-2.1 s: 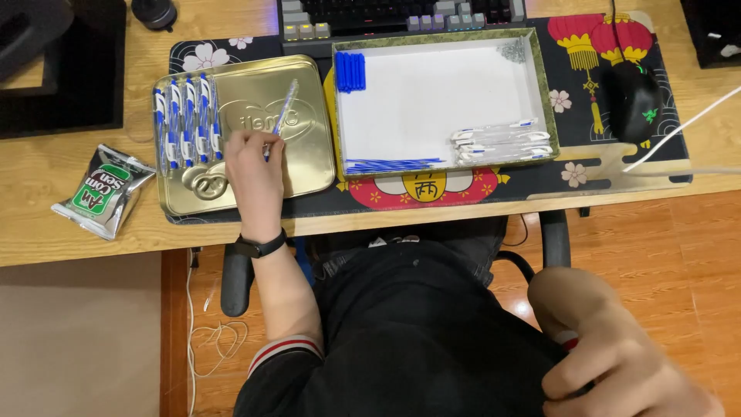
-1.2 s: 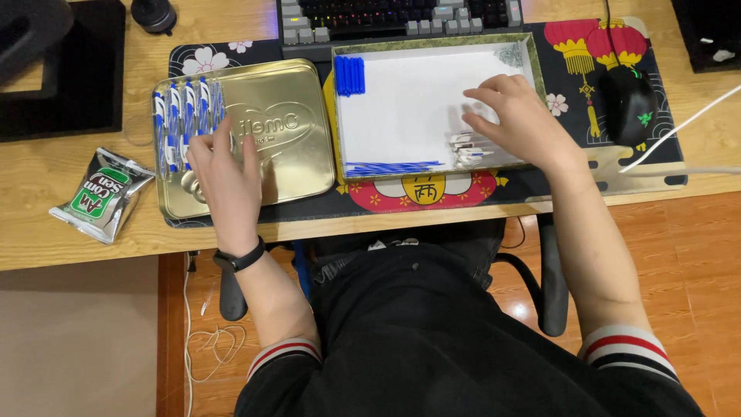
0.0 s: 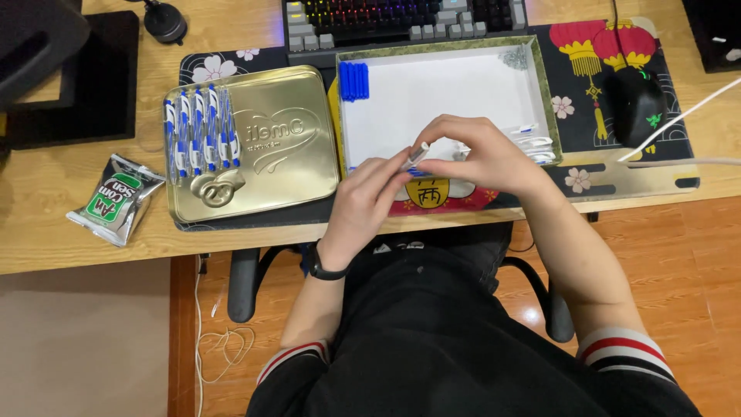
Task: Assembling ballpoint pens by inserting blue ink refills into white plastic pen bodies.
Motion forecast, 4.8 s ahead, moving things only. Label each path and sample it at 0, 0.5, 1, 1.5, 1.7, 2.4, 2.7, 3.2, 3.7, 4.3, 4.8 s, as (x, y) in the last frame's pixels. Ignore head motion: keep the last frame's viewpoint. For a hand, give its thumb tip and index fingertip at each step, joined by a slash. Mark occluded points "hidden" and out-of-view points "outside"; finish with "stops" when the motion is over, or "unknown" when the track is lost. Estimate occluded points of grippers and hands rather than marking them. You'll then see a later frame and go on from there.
clear and white pen barrel: (416, 154) (384, 149) (377, 148) (381, 149) (381, 148) (379, 148) (385, 154) (409, 166) (404, 164) (400, 165) (390, 161)
left hand: (411, 177)/(414, 152) (386, 162)/(389, 141) (379, 162)/(380, 141) (382, 161)/(383, 141) (381, 162)/(382, 142) (380, 160)/(383, 142) (387, 165)/(391, 144) (408, 180)/(422, 157) (403, 175)/(415, 155) (401, 175)/(412, 152) (393, 170)/(400, 147)
right hand: (419, 168)/(411, 150) (397, 170)/(401, 164) (476, 78)/(483, 93) (482, 91)/(504, 65) (482, 92)/(507, 66) (503, 101)/(504, 108) (493, 101)/(493, 101) (433, 160)/(433, 149) (433, 160)/(434, 154) (427, 164)/(426, 157) (399, 162)/(394, 151)

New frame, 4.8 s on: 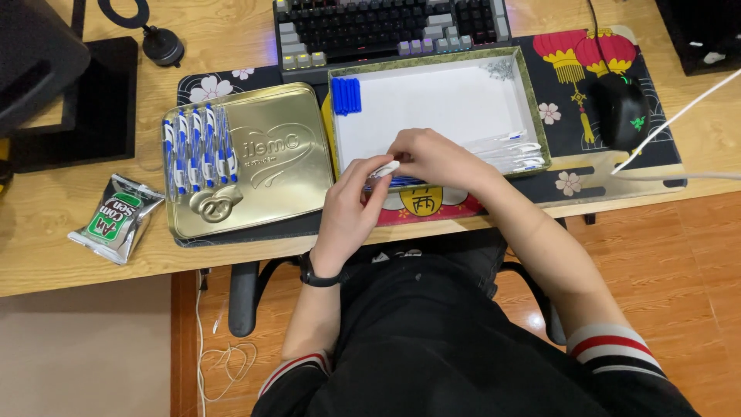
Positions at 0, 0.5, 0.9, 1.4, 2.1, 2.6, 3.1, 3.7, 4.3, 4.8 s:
clear and white pen barrel: (383, 170) (380, 170) (372, 167) (363, 169) (347, 171) (361, 180) (359, 178) (357, 179) (359, 177) (353, 175)
blue ink refill: hidden hidden (390, 178) (402, 155) (403, 143) (419, 132) (414, 142) (411, 140) (402, 146) hidden
left hand: (387, 179)/(393, 157) (384, 178)/(390, 156) (375, 174)/(378, 153) (373, 172)/(373, 160) (359, 161)/(364, 145) (379, 173)/(383, 168) (374, 171)/(378, 165) (374, 171)/(374, 163) (376, 172)/(377, 160) (369, 170)/(366, 158)
right hand: (393, 171)/(388, 161) (385, 179)/(391, 177) (392, 173)/(392, 171) (419, 146)/(413, 145) (412, 154)/(404, 148) (409, 145)/(412, 132) (407, 153)/(402, 145) (402, 150)/(398, 142) (394, 155)/(386, 148) (397, 116)/(371, 83)

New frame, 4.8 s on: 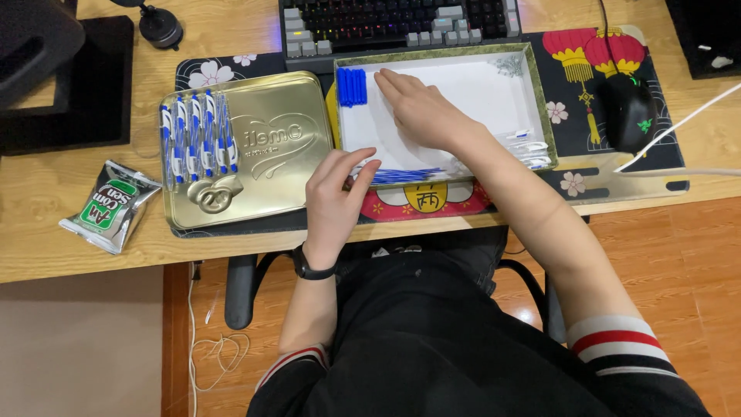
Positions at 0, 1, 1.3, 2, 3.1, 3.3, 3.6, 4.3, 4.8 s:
clear and white pen barrel: (359, 169) (362, 168) (363, 170) (374, 175) (373, 174) (377, 175) (384, 173) (440, 220) (437, 220)
blue pen plunger: hidden (392, 118) (410, 104) hidden hidden hidden hidden (476, 209) (476, 211)
left hand: (376, 165)/(373, 152) (378, 163)/(378, 154) (379, 163)/(378, 154) (390, 168)/(391, 160) (389, 168)/(388, 160) (393, 170)/(392, 162) (398, 174)/(396, 161) (459, 226)/(463, 212) (461, 217)/(465, 210)
right hand: (404, 110)/(378, 75) (414, 106)/(407, 107) (420, 113)/(416, 108) (566, 412)/(603, 409) (564, 411)/(601, 383) (574, 402)/(610, 375) (569, 399)/(635, 399) (466, 214)/(477, 193) (469, 213)/(484, 198)

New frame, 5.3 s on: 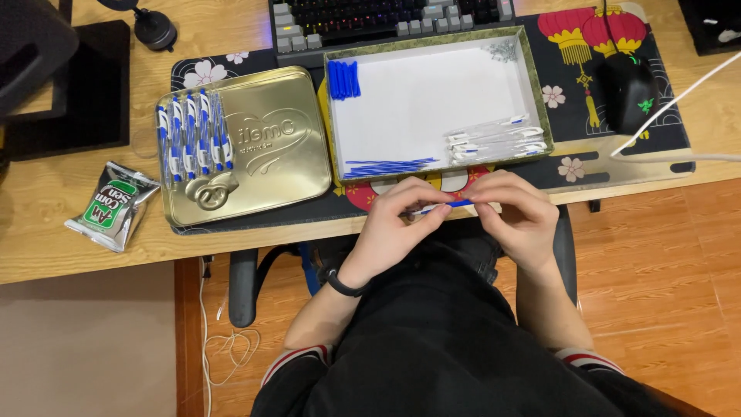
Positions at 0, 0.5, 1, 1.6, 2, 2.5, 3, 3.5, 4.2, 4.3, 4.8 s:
clear and white pen barrel: (424, 210) (424, 210) (421, 202) (387, 193) (387, 201) (376, 196) (345, 147) (276, 109) (242, 101) (233, 100) (218, 104)
blue pen plunger: (459, 204) (456, 205) (436, 196) (381, 176) (373, 163) (362, 146) (352, 130) (287, 98) (246, 86) (236, 85) (219, 90)
left hand: (450, 207)/(452, 198) (449, 210)/(452, 200) (438, 202)/(438, 192) (374, 174)/(398, 199) (379, 176)/(393, 203) (366, 179)/(388, 202) (351, 160)/(345, 117) (265, 134)/(274, 107) (247, 117)/(250, 119) (235, 121)/(238, 120) (238, 121)/(232, 118)
right hand: (469, 201)/(470, 197) (456, 208)/(464, 202) (468, 194)/(460, 186) (465, 194)/(454, 194) (461, 198)/(451, 196) (456, 202)/(445, 199) (453, 205)/(438, 204) (448, 212)/(435, 208) (459, 203)/(448, 199) (460, 205)/(447, 199) (487, 167)/(481, 162)

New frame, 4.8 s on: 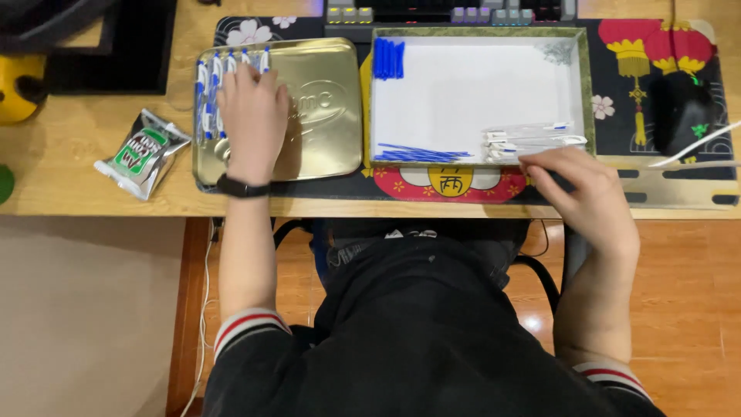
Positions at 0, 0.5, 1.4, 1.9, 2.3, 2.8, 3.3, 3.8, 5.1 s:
clear and white pen barrel: (264, 65) (260, 94) stops
clear and white pen barrel: hidden (515, 134) (484, 156) (453, 138) (397, 147) (402, 147) (421, 154) (421, 152) (415, 147)
small metal spring: hidden hidden hidden hidden hidden hidden (523, 64) (501, 80) (571, 56)
left hand: (278, 86)/(273, 82) (416, 147)/(426, 140) (455, 173)/(463, 146) (422, 154)/(418, 144) (408, 152)/(406, 146) (410, 153)/(410, 146) (428, 161)/(429, 150) (427, 160)/(427, 146) (418, 151)/(433, 131)
right hand: (531, 170)/(525, 163) (509, 136)/(504, 128) (489, 160)/(491, 143) (532, 101)/(538, 78) (529, 99)/(537, 81) (533, 78)/(538, 71) (546, 87)/(540, 91) (521, 85)/(502, 65) (578, 62)/(563, 48)

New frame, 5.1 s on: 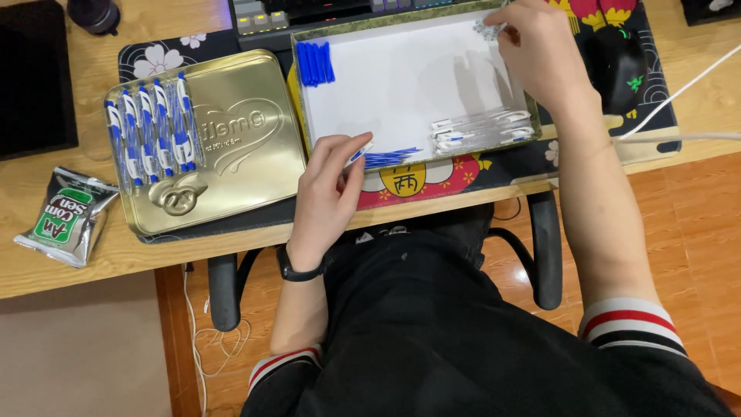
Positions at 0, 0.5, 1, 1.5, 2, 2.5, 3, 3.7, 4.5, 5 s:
clear and white pen barrel: (357, 156) (371, 176) (370, 172) (370, 176) (354, 162) (329, 165) (315, 161) (325, 167) (339, 169) (336, 157)
small metal spring: (500, 28) (391, 163) (389, 161) hidden hidden hidden hidden hidden hidden hidden
blue ink refill: hidden hidden hidden hidden hidden (358, 127) (377, 141) (417, 115) (406, 130) hidden
left hand: (360, 160)/(371, 136) (389, 172)/(391, 158) (384, 170)/(385, 156) (389, 174)/(390, 160) (364, 163)/(366, 149) (340, 155)/(349, 140) (333, 150)/(336, 140) (345, 156)/(350, 146) (358, 162)/(361, 150) (349, 156)/(348, 140)
right hand: (508, 33)/(490, 20) (396, 164)/(382, 143) (397, 162)/(381, 139) (388, 173)/(371, 133) (372, 157)/(376, 148) (379, 138)/(377, 133) (393, 144)/(389, 140) (392, 140)/(385, 132) (387, 147)/(373, 145) (389, 143)/(390, 125)

